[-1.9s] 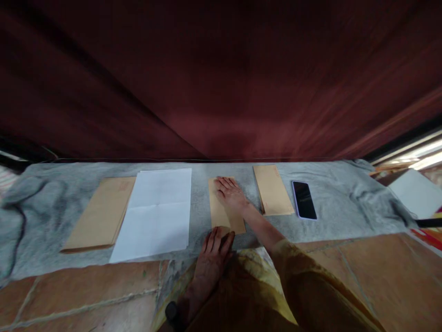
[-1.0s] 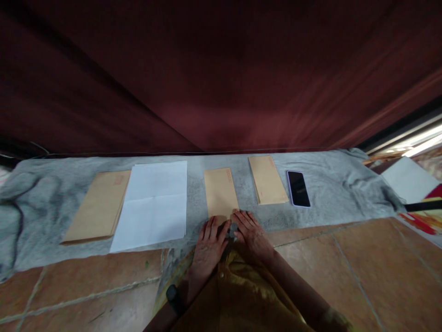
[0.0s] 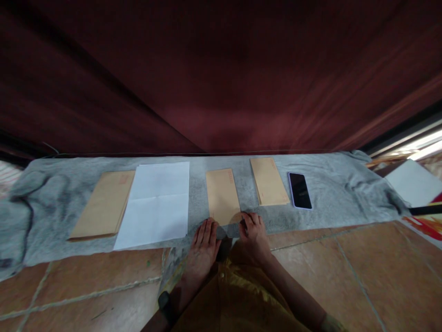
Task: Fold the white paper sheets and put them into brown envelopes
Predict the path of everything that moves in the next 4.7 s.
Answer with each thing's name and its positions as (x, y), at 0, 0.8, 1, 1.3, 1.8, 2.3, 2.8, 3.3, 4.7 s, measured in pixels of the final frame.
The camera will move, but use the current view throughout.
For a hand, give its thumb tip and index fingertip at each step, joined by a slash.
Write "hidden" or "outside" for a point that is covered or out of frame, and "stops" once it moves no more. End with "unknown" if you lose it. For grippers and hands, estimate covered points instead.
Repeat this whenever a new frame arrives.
brown envelope: (224, 196) (222, 195) (224, 193) (211, 190) (202, 205) (212, 203) (212, 202) (214, 199) (225, 199)
left hand: (217, 240)/(215, 224) (215, 239)/(217, 223) (210, 235)/(208, 219) (213, 225)/(214, 212) (217, 227)/(215, 218) (218, 231)/(215, 220) (216, 233)/(214, 224) (224, 230)/(221, 219) (220, 225)/(220, 210)
right hand: (243, 224)/(240, 215) (233, 222)/(228, 226) (236, 219)/(232, 225) (234, 222)/(227, 208) (228, 235)/(221, 219) (234, 222)/(233, 218) (237, 222)/(233, 217) (232, 233)/(221, 222) (240, 223)/(242, 226)

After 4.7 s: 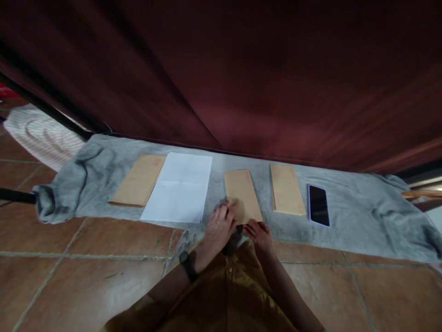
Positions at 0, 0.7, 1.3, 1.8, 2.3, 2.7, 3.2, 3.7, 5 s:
brown envelope: (242, 196) (244, 195) (245, 195) (268, 185) (289, 187) (283, 188) (282, 187) (283, 187) (286, 188)
left hand: (233, 219)/(236, 205) (239, 234)/(251, 223) (238, 234)/(251, 223) (232, 226)/(235, 210) (229, 225)/(236, 213) (234, 220)/(240, 209) (268, 202)/(265, 191) (276, 209)/(274, 193) (280, 222)/(281, 202)
right hand: (252, 222)/(253, 225) (259, 221)/(257, 222) (254, 220)/(256, 222) (281, 211)/(282, 217) (300, 204)/(305, 210) (297, 205)/(301, 204) (296, 206)/(298, 203) (296, 208)/(297, 203) (301, 214)/(307, 209)

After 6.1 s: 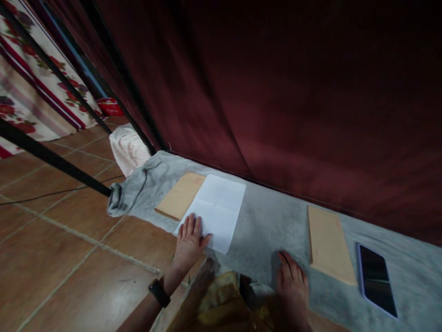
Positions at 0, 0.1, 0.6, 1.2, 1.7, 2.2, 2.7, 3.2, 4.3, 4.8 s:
white paper sheet: (216, 209) (216, 209) (216, 209) (216, 209) (216, 209) (213, 206) (217, 208) (260, 232) (236, 206) (214, 206)
left hand: (209, 234)/(199, 218) (209, 235)/(200, 219) (209, 236)/(200, 219) (208, 236)/(200, 219) (209, 236)/(201, 218) (209, 236)/(201, 218) (202, 235)/(199, 217) (227, 245)/(225, 223) (212, 222)/(205, 206) (192, 214)/(189, 211)
right hand: (282, 272)/(278, 255) (282, 268)/(279, 254) (236, 224)/(234, 219) (234, 222)/(234, 218) (235, 221)/(236, 216) (234, 218)/(233, 223) (235, 218)/(233, 217) (283, 249)/(280, 248) (255, 222)/(254, 222) (236, 218)/(237, 212)

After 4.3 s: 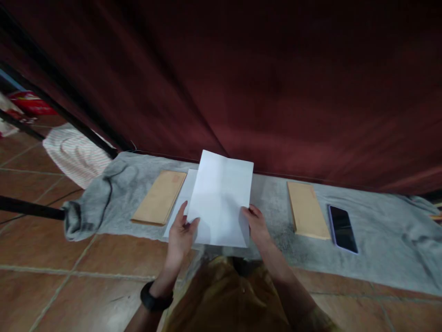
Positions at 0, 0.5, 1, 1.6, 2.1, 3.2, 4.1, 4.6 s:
white paper sheet: (221, 197) (200, 202) (200, 201) (200, 202) (198, 202) (257, 217) stops
left hand: (199, 219)/(188, 205) (175, 215)/(172, 213) (169, 213)/(166, 215) (171, 215)/(169, 218) (167, 208)/(165, 208) (238, 226)/(231, 225) (260, 232)/(265, 217) (253, 232)/(250, 214)
right hand: (242, 209)/(241, 209) (224, 209)/(223, 203) (225, 210)/(222, 203) (226, 213)/(221, 205) (226, 208)/(223, 205) (287, 235)/(283, 231) (262, 225)/(262, 213) (272, 234)/(273, 220)

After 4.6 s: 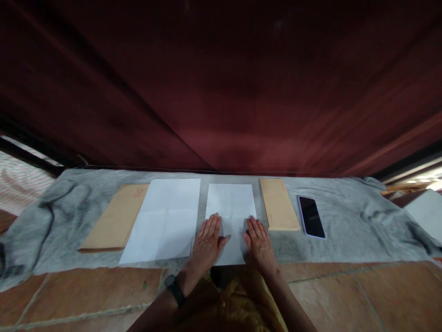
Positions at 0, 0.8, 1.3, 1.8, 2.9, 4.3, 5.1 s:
left hand: (226, 238)/(222, 219) (231, 224)/(232, 209) (229, 214)/(231, 202) (227, 205)/(228, 195) (214, 268)/(219, 246) (213, 257)/(218, 259) (207, 224)/(201, 205)
right hand: (246, 236)/(247, 221) (238, 223)/(236, 210) (235, 213)/(234, 202) (236, 204)/(235, 195) (258, 249)/(260, 232) (257, 243)/(250, 235) (254, 228)/(254, 221)

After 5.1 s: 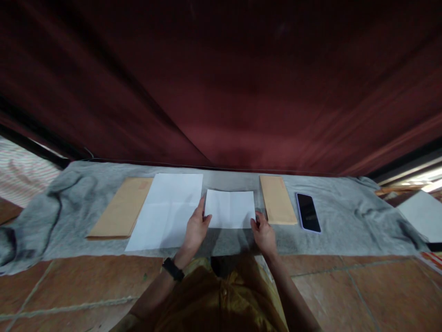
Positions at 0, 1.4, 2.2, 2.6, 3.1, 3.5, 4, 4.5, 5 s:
left hand: (208, 216)/(204, 198) (224, 234)/(227, 218) (225, 229)/(222, 213) (232, 215)/(232, 201) (226, 216)/(231, 202) (227, 215)/(226, 200) (221, 222)/(215, 207) (224, 236)/(221, 218) (229, 240)/(229, 223)
right hand: (254, 221)/(254, 214) (231, 226)/(230, 214) (246, 226)/(247, 213) (247, 227)/(247, 213) (228, 211)/(229, 200) (236, 209)/(237, 197) (243, 210)/(246, 199) (246, 212)/(249, 201) (239, 215)/(243, 203)

